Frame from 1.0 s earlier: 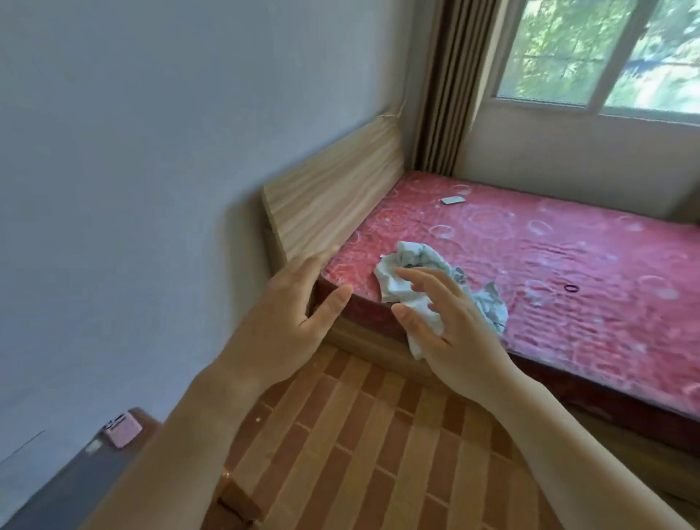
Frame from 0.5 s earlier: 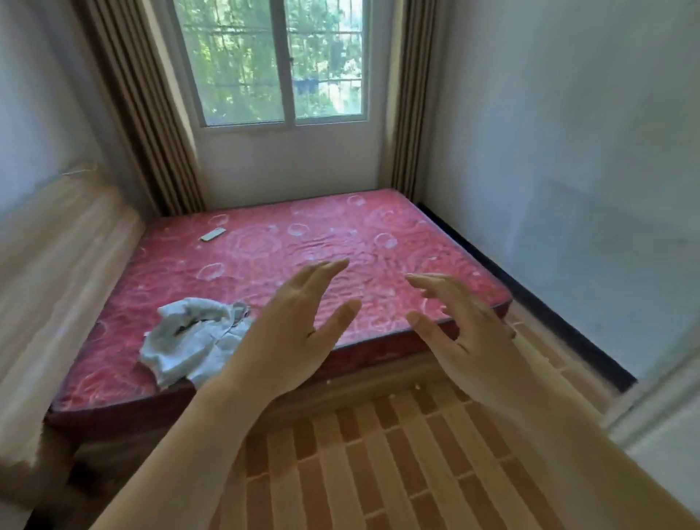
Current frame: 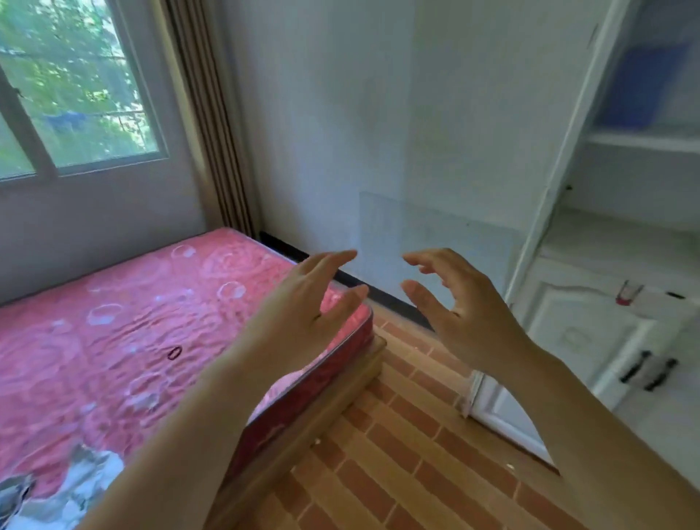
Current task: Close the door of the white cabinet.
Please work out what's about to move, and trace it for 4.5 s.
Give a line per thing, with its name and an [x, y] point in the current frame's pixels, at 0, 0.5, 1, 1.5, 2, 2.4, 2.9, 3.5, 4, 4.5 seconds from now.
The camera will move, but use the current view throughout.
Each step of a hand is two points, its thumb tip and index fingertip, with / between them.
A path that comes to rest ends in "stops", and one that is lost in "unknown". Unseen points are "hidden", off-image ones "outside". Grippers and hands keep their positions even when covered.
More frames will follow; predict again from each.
white cabinet door with glass panel: [560, 175] [560, 175] [560, 175] [560, 175] [579, 48] [612, 47] [697, 40] outside outside outside
left hand: [370, 287]/[363, 245] [486, 163]/[496, 137] [549, 83]/[559, 64] [564, 53]/[578, 37] [589, 47]/[619, 10] [607, 59]/[624, 12] outside outside outside outside
right hand: [404, 282]/[396, 257] [529, 157]/[535, 142] [598, 75]/[605, 53] [595, 61]/[627, 16] [584, 67]/[627, 12] [604, 67]/[646, 9] outside outside outside outside

